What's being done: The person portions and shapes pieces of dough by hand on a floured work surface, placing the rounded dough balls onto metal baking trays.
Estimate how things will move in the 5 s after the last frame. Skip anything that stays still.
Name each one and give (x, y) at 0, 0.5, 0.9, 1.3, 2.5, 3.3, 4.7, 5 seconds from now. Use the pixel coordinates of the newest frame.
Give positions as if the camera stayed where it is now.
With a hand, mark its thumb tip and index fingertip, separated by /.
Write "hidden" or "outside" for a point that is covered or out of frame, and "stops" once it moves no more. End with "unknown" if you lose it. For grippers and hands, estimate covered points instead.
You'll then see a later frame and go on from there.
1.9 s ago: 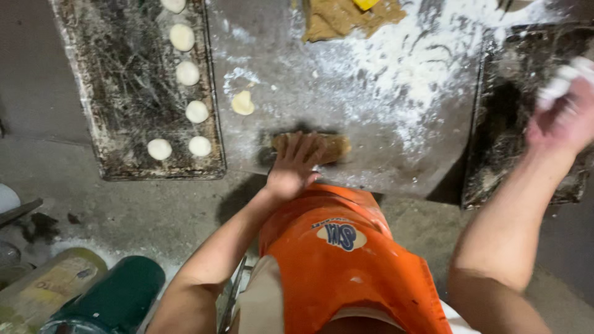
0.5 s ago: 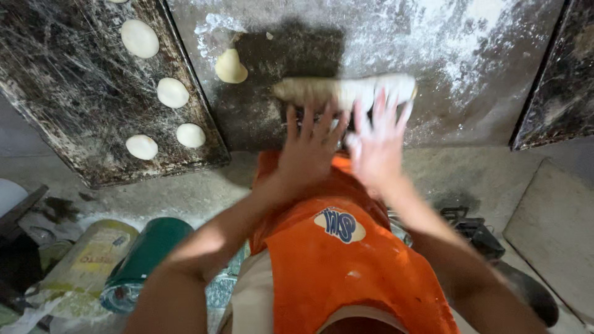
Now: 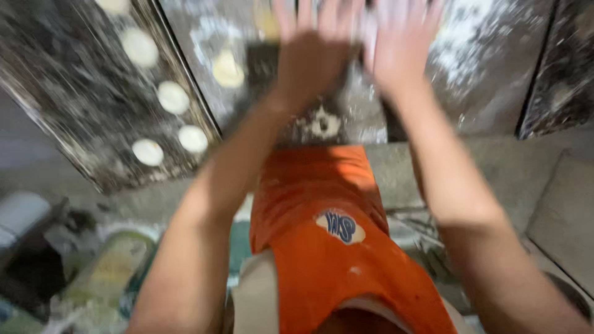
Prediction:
brown dough log: (348, 20) (416, 48) (394, 28) (385, 54) outside stops
pale dough piece: (227, 70) (227, 70) (227, 70) (227, 70) (268, 8) outside (539, 31) (524, 19)
left hand: (348, 58)/(356, 26) (364, 63)/(383, 38) (427, 28)/outside (386, 93)/(408, 55) (250, 16)/outside (451, 9)/(428, 2) (505, 69)/outside (504, 34)/outside

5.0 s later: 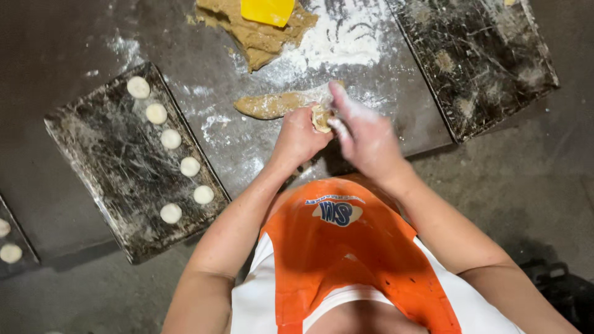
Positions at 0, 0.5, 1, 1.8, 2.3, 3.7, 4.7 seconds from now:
brown dough log: (283, 103) (296, 87) (309, 75) (282, 95) (274, 85) stops
pale dough piece: (321, 119) (330, 115) (347, 102) (328, 122) (368, 99) (324, 137) (283, 134)
left hand: (333, 128)/(329, 114) (347, 118)/(333, 100) (368, 104)/(357, 92) (345, 123)/(328, 109) (383, 101)/(372, 89) (319, 133)/(320, 131) (240, 163)/(244, 154)
right hand: (330, 124)/(325, 92) (349, 71)/(347, 62) (382, 75)/(379, 62) (340, 84)/(338, 76) (386, 88)/(375, 62) (326, 136)/(326, 130) (274, 137)/(276, 125)

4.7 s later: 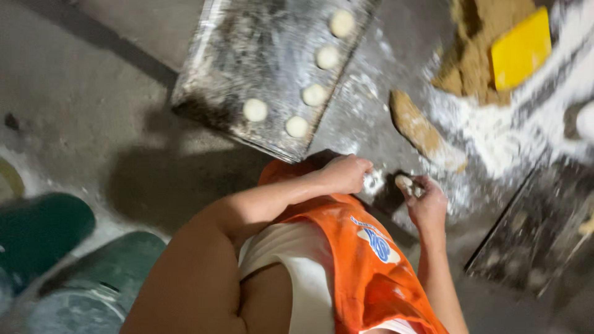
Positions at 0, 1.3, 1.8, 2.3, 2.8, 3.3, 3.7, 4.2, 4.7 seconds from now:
pale dough piece: (405, 185) (276, 56) stops
pale dough piece: hidden outside outside outside hidden hidden hidden hidden (445, 202)
left hand: (359, 177)/(368, 172) (472, 231)/(479, 225) (526, 255)/(533, 250) (547, 280)/(550, 271) (524, 214)/(526, 200) (490, 197)/(510, 189) (464, 206)/(486, 190) (454, 204)/(463, 198) (456, 208)/(465, 201)
right hand: (404, 186)/(414, 179) (531, 249)/(543, 239) outside outside (565, 213)/(583, 197) (542, 182)/(582, 177) (519, 179)/(559, 184) (489, 177)/(515, 167) (500, 198)/(509, 187)

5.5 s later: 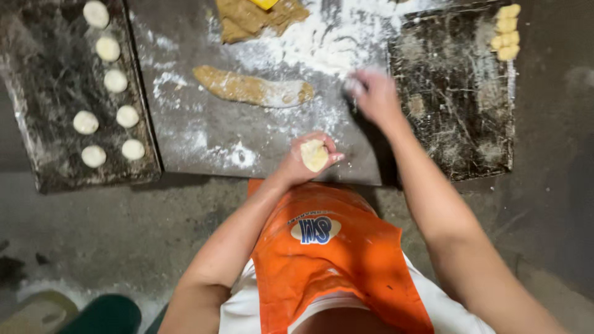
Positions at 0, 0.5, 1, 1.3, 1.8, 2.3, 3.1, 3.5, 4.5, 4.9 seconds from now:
brown dough log: (252, 90) (242, 82) (251, 89) (261, 83) stops
pale dough piece: (314, 155) (256, 142) (246, 131) (268, 118) (280, 116) (295, 112) (273, 125) (277, 135) (271, 136) (53, 52)
left hand: (335, 159)/(328, 152) (254, 149)/(252, 131) (240, 135)/(235, 119) (260, 131)/(259, 115) (282, 132)/(288, 111) (305, 121)/(302, 105) (281, 119)/(284, 130) (261, 144)/(263, 130) (204, 159)/(209, 154) (130, 149)/(129, 136)
right hand: (346, 90)/(348, 76) (289, 87)/(286, 75) (304, 91)/(300, 82) (280, 126)/(282, 109) (275, 134)/(264, 115) (300, 115)/(297, 72) (311, 113)/(305, 99) (275, 139)/(277, 129) (244, 137)/(250, 121) outside

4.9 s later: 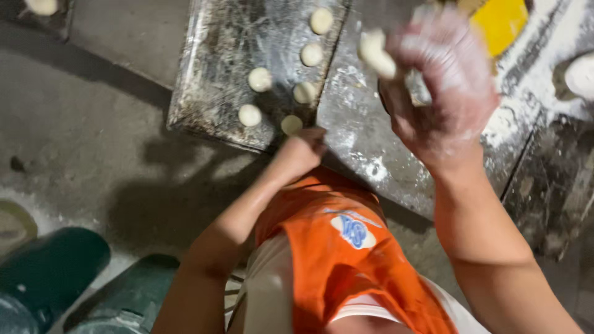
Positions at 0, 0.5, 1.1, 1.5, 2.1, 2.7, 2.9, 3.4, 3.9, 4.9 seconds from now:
brown dough log: (414, 122) (414, 122) (414, 122) (414, 122) (414, 122) (414, 122) (414, 122) (414, 122) (414, 122) (402, 104)
pale dough piece: (376, 53) (276, 37) stops
pale dough piece: hidden hidden hidden hidden (490, 167) hidden hidden hidden (454, 192) (425, 174)
left hand: (323, 147)/(326, 134) (271, 77)/(261, 53) (416, 107)/(416, 82) (527, 207)/(537, 193) (488, 175)/(488, 166) (457, 205)/(469, 194) (439, 206)/(450, 197) (447, 209)/(454, 202) (448, 191)/(452, 182) (429, 178)/(435, 174)
right hand: (391, 81)/(394, 63) (332, 162)/(324, 149) (530, 197)/(533, 194) outside (551, 173)/(587, 155) (502, 180)/(534, 172) (478, 177)/(494, 163) (467, 170)/(487, 159) (476, 187)/(475, 176) (466, 135)/(471, 124)

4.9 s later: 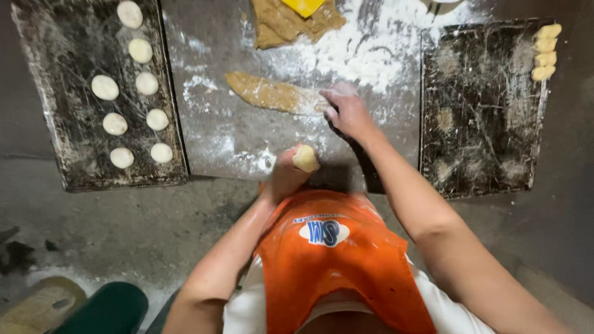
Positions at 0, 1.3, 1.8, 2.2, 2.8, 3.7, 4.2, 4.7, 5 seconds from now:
brown dough log: (278, 96) (304, 83) stops
pale dough piece: (305, 159) (329, 146) (344, 137) (318, 139) (325, 137) (334, 135) (316, 140) (310, 126) (183, 75)
left hand: (313, 161)/(315, 155) (339, 154)/(341, 132) (351, 136)/(345, 123) (334, 141)/(321, 128) (397, 125)/(392, 116) (328, 144)/(332, 128) (291, 143)/(300, 131) (262, 149)/(269, 139) (225, 138)/(226, 127)
right hand: (330, 104)/(329, 91) (345, 156)/(338, 138) (350, 141)/(342, 117) (359, 108)/(350, 84) (412, 143)/(419, 108) (337, 140)/(342, 128) (338, 130)/(331, 119) (315, 126)/(321, 114) (199, 80)/(195, 67)

